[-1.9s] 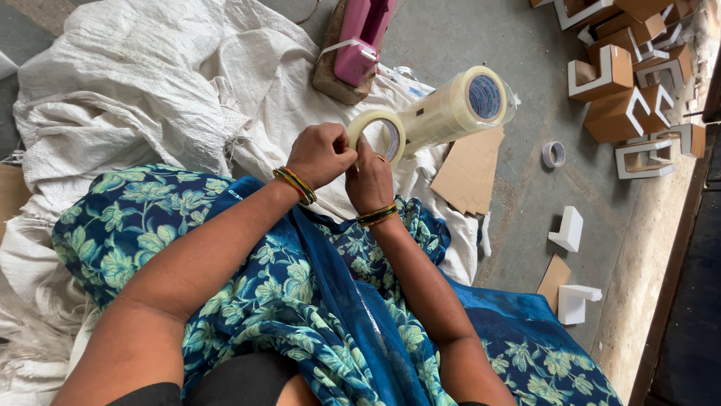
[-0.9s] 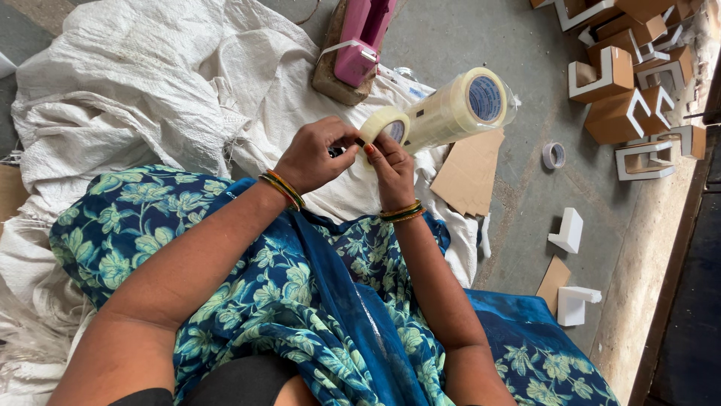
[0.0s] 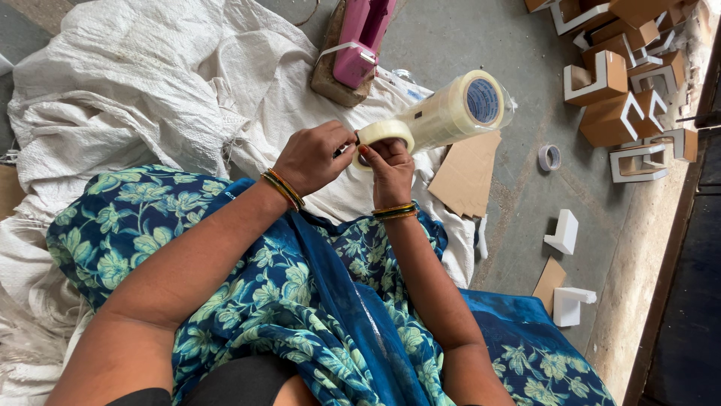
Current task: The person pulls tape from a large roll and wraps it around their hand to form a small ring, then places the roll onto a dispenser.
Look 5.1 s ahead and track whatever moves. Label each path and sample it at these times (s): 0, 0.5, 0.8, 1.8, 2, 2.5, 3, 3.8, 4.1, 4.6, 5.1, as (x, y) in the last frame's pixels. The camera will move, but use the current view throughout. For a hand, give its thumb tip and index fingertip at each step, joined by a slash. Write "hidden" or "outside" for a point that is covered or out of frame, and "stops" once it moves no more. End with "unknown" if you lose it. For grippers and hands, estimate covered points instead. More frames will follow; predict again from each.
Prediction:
single roll of clear tape: (383, 144) (382, 144) (379, 143) (386, 148) (385, 151) (381, 149) (382, 161) (383, 153) (379, 152) (382, 144) (385, 151)
left hand: (353, 147)/(348, 141) (352, 153)/(344, 148) (354, 157)/(346, 143) (357, 154)/(355, 148) (352, 155)/(344, 154) (352, 159)/(341, 156) (315, 94)/(311, 102) (353, 157)/(343, 157) (350, 164)/(341, 162) (347, 147)/(337, 146) (360, 163)/(358, 153)
right hand: (364, 148)/(370, 135) (359, 153)/(366, 141) (358, 153)/(365, 143) (367, 152)/(373, 142) (362, 155)/(369, 147) (357, 157)/(365, 150) (365, 176)/(371, 164) (361, 159)/(367, 150) (356, 162)/(362, 153) (349, 163)/(364, 142) (353, 167)/(368, 140)

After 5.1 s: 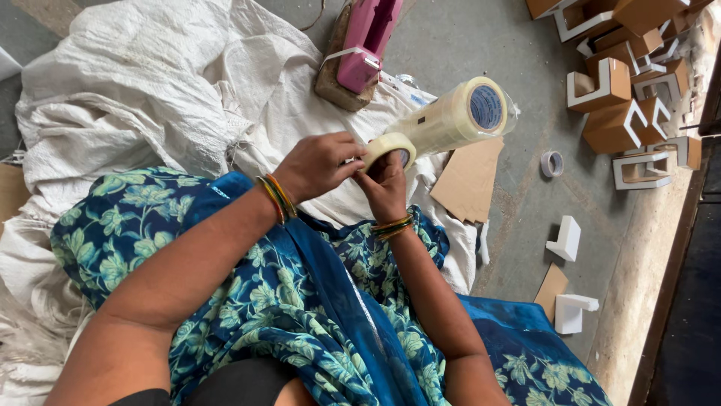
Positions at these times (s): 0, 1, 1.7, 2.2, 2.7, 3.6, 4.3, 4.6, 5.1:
single roll of clear tape: (388, 156) (381, 155) (384, 151) (388, 154) (382, 153) (366, 148) (366, 150) (372, 156) (383, 153)
left hand: (363, 166)/(361, 157) (350, 166)/(339, 164) (354, 154)/(342, 154) (359, 160)/(360, 150) (352, 153)/(344, 149) (356, 155)/(346, 149) (348, 164)/(338, 158) (349, 155)/(341, 143) (351, 149)/(342, 148)
right hand: (355, 170)/(370, 144) (346, 170)/(363, 157) (349, 171)/(364, 148) (351, 167)/(367, 146) (347, 166)/(365, 149) (366, 161)/(365, 140) (345, 172)/(352, 144) (346, 164)/(355, 148) (350, 163)/(358, 151)

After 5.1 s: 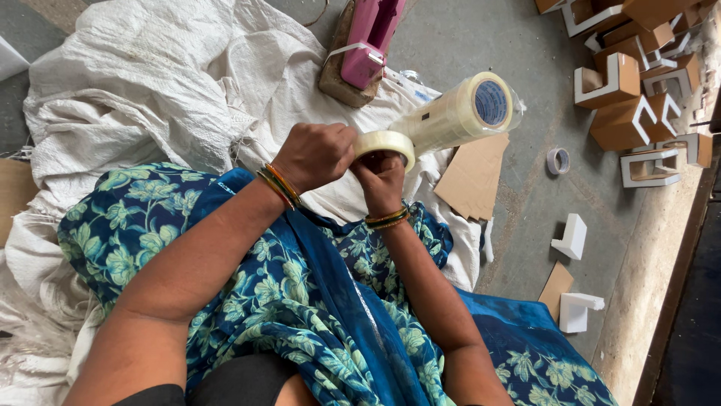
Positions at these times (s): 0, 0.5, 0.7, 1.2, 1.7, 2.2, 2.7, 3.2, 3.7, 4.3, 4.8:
single roll of clear tape: (383, 152) (380, 156) (375, 154) (372, 159) (376, 159) (385, 158) (382, 157) (376, 166) (373, 166) (360, 170) (369, 154)
left hand: (351, 149)/(342, 148) (352, 165)/(343, 163) (350, 164)/(342, 161) (354, 169)/(347, 170) (347, 164)/(357, 143) (355, 156)/(354, 151) (353, 157)/(348, 150) (351, 147)/(348, 143) (352, 169)/(346, 162) (354, 170)/(348, 159) (356, 165)/(348, 162)
right hand: (351, 163)/(358, 151) (357, 179)/(359, 159) (353, 179)/(357, 152) (355, 186)/(357, 165) (341, 179)/(353, 160) (351, 167)/(363, 160) (349, 175)/(358, 159) (346, 184)/(355, 171) (343, 186)/(353, 171) (351, 188)/(354, 168) (348, 175)/(357, 160)

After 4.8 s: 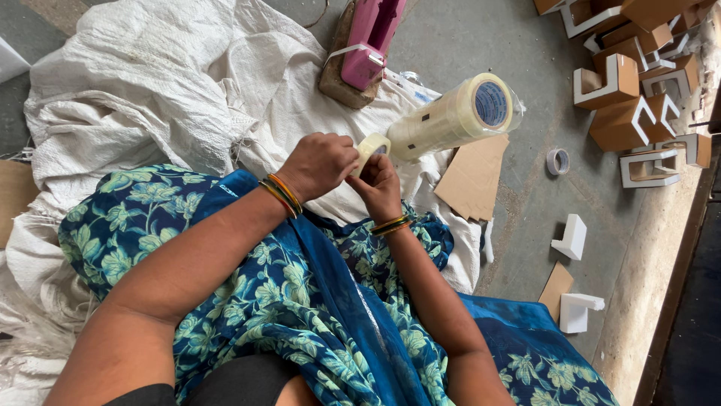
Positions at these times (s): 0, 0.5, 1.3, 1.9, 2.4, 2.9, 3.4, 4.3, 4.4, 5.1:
single roll of clear tape: (370, 156) (378, 154) (360, 161) (375, 156) (374, 157) (389, 168) (381, 169) (374, 175) (373, 175) (381, 167)
left hand: (356, 167)/(348, 164) (351, 165)/(347, 157) (357, 171)/(351, 158) (351, 165)/(343, 164) (355, 170)/(346, 164) (343, 135)/(341, 133) (367, 169)/(366, 164) (353, 174)/(347, 172) (353, 174)/(347, 172) (357, 168)/(354, 158)
right hand: (349, 177)/(357, 162) (346, 174)/(362, 168) (354, 177)/(352, 163) (347, 173)/(355, 165) (346, 179)/(352, 163) (359, 192)/(365, 170) (352, 187)/(355, 173) (345, 195)/(348, 187) (344, 197)/(347, 188) (349, 191)/(359, 180)

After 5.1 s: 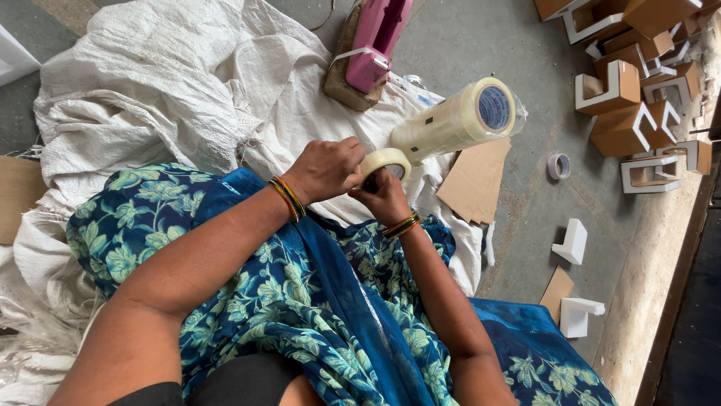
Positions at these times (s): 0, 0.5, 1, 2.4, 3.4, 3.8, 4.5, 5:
single roll of clear tape: (382, 169) (379, 173) (383, 168) (389, 154) (367, 157) (370, 156) (379, 148) (377, 150)
left hand: (359, 170)/(355, 160) (358, 172)/(352, 169) (358, 170)/(353, 158) (361, 151)/(354, 145) (357, 161)/(353, 158) (350, 148)/(345, 150) (353, 161)/(346, 161) (356, 155)/(346, 136)
right hand: (350, 193)/(360, 182) (347, 195)/(358, 185) (350, 190)/(363, 181) (356, 171)/(366, 161) (374, 151)/(360, 147) (368, 151)/(360, 144) (363, 153)/(367, 137) (389, 150)/(381, 137)

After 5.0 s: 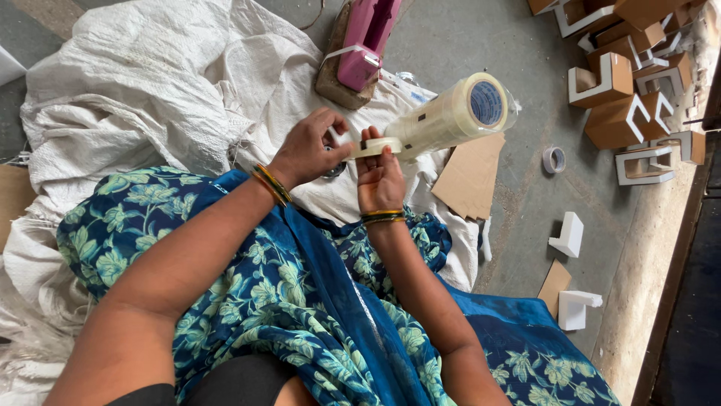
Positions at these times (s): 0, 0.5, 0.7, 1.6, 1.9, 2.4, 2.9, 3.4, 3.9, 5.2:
single roll of clear tape: (375, 148) (348, 151) (343, 165) (333, 192) (325, 195) (323, 193) (330, 203) (331, 192) (345, 179) (337, 178)
left hand: (354, 153)/(343, 133) (353, 159)/(355, 136) (354, 176)/(354, 150) (348, 195)/(350, 174) (337, 194)/(347, 175) (338, 194)/(343, 178) (340, 203)/(347, 188) (345, 195)/(346, 178) (353, 139)/(351, 162) (352, 148)/(335, 161)
right hand: (388, 147)/(380, 134) (381, 164)/(383, 153) (368, 163)/(367, 149) (364, 181)/(371, 175) (361, 185)/(363, 180) (355, 190)/(355, 185) (389, 170)/(389, 163) (358, 189)/(358, 185) (374, 171)/(382, 170) (366, 178)/(373, 176)

